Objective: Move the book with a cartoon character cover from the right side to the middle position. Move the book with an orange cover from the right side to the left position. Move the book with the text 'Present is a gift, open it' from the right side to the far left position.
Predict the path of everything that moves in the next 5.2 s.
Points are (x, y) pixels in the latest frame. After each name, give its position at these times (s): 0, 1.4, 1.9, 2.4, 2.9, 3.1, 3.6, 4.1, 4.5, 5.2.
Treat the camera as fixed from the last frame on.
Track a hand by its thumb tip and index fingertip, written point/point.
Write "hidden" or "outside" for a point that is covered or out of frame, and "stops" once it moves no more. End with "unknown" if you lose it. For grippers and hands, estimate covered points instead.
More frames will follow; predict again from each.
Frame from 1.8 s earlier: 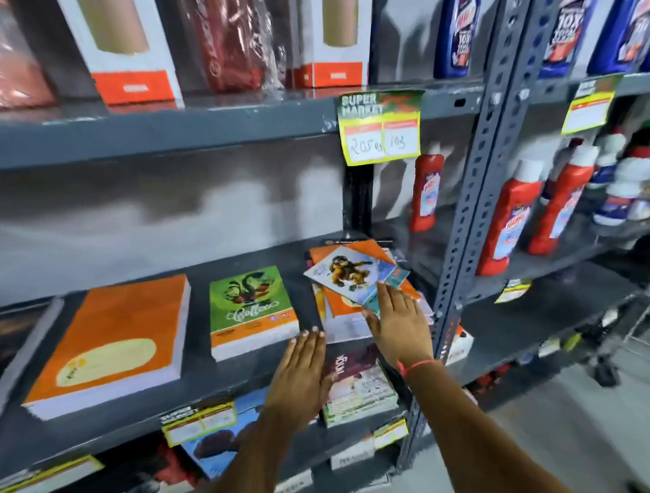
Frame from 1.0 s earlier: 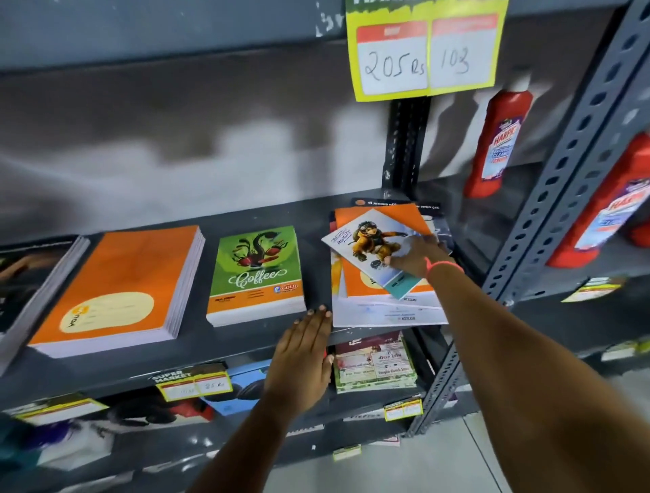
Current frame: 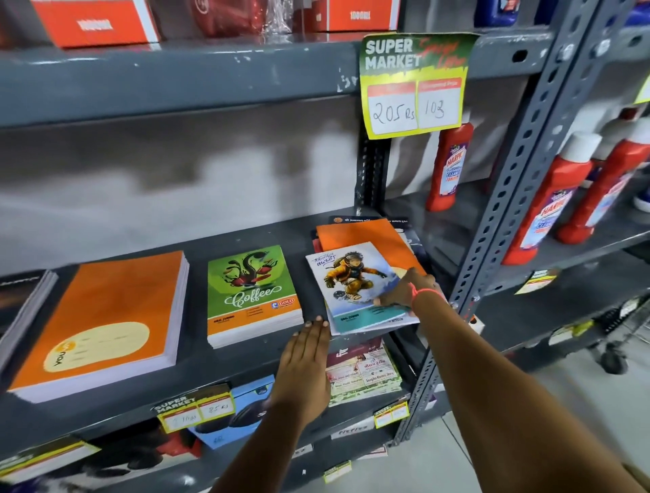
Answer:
cartoon monkey cover notebook: (356, 285) (246, 300) stops
orange cover notebook: (378, 249) (378, 249) (370, 256) (375, 258) (168, 269) (96, 310) (100, 321) (105, 322) stops
'Present is a gift' notebooks bunch: (390, 303) (390, 303) (390, 303) (390, 303) (390, 303) (390, 303) (390, 303) (390, 303) (386, 262) (386, 256)
left hand: (326, 362)/(324, 313) (337, 300)/(340, 307) (341, 287)/(339, 293) (330, 270)/(339, 276) (116, 309)/(86, 311) (36, 360)/(15, 360) (5, 370)/(12, 371) (308, 293)/(304, 305) (342, 299)/(337, 295) (333, 276)/(339, 277)

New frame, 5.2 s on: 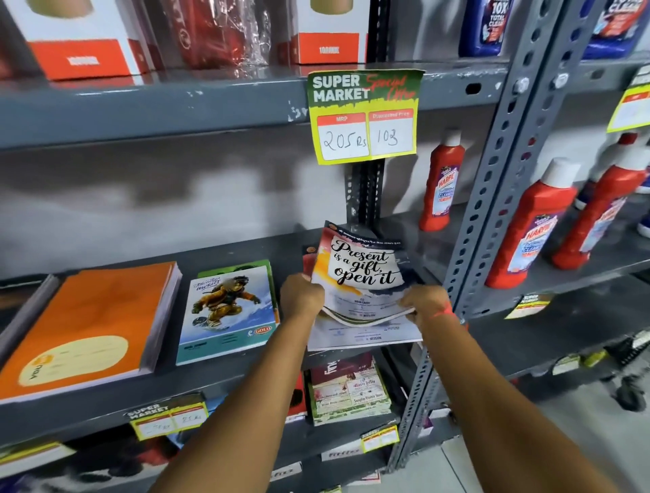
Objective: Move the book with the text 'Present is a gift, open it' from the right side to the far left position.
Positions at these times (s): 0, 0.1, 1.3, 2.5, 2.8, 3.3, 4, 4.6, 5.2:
'Present is a gift' notebooks bunch: (361, 274) (358, 271) outside outside outside outside outside hidden hidden
'Present is a gift' notebook: (364, 331) (364, 331) (364, 331) (364, 331) (364, 331) (354, 296) outside outside outside
left hand: (311, 292)/(318, 293) (305, 286)/(316, 286) outside (263, 337)/(269, 343) (322, 348)/(315, 341) (317, 319)/(310, 314) outside outside outside
right hand: (406, 302)/(401, 301) (397, 305)/(403, 297) outside (316, 311)/(321, 301) (401, 330)/(414, 327) (421, 326)/(419, 330) (110, 320)/(100, 312) outside outside

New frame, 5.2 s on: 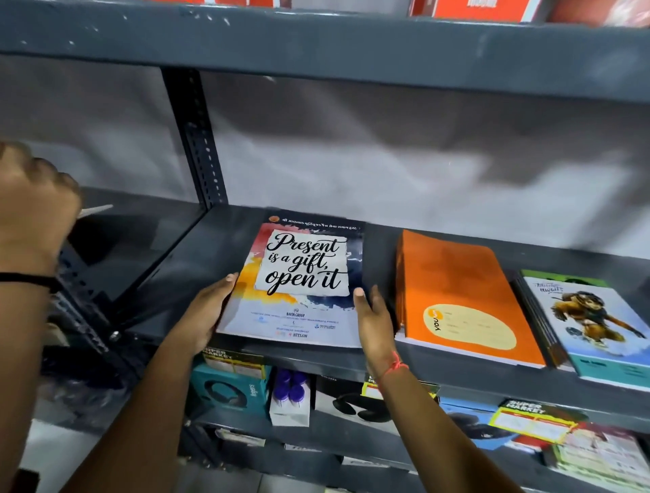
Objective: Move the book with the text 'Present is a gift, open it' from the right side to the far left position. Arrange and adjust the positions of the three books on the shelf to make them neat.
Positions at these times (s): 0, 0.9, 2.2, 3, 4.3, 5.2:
left hand: (235, 276)/(254, 282) (255, 248)/(258, 243) (224, 326)/(227, 297) (225, 311)/(222, 292) (407, 340)/(395, 298) (410, 340)/(400, 315)
right hand: (355, 287)/(371, 279) (354, 266)/(363, 262) (337, 349)/(356, 305) (339, 336)/(354, 306) (523, 339)/(532, 322) (523, 362)/(538, 337)

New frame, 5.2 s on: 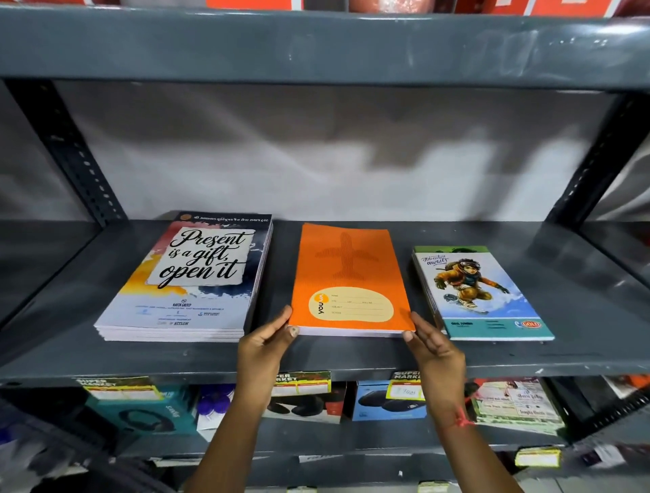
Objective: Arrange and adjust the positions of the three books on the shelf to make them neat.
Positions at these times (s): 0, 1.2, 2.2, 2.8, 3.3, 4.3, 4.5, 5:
left hand: (296, 331)/(289, 309) (292, 317)/(284, 305) (292, 319)/(285, 305) (292, 320)/(284, 304) (293, 320)/(283, 300) (424, 340)/(398, 307) (461, 353)/(440, 312) (449, 333)/(438, 308)
right hand: (401, 333)/(414, 308) (400, 324)/(407, 306) (398, 326)/(408, 307) (400, 325)/(411, 304) (400, 330)/(406, 310) (516, 333)/(540, 310) (541, 336)/(552, 315) (537, 333)/(540, 312)

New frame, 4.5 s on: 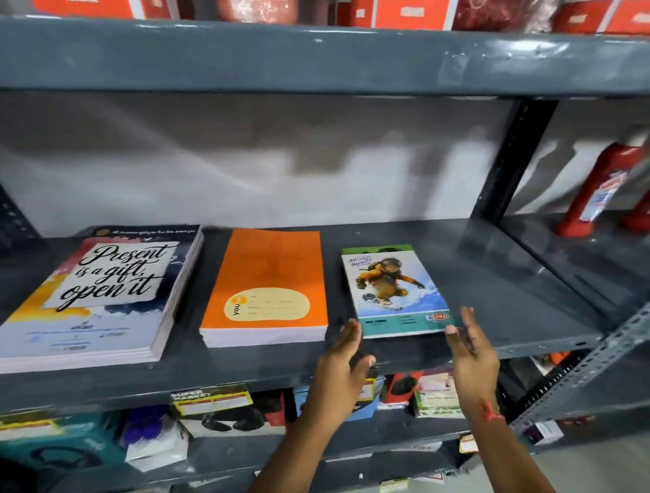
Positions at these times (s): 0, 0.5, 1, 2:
left hand: (372, 351)/(354, 312) (365, 331)/(356, 308) (365, 326)/(356, 306) (362, 323)/(354, 306)
right hand: (447, 327)/(459, 306) (447, 325)/(451, 304) (446, 318)/(450, 300) (445, 315)/(448, 299)

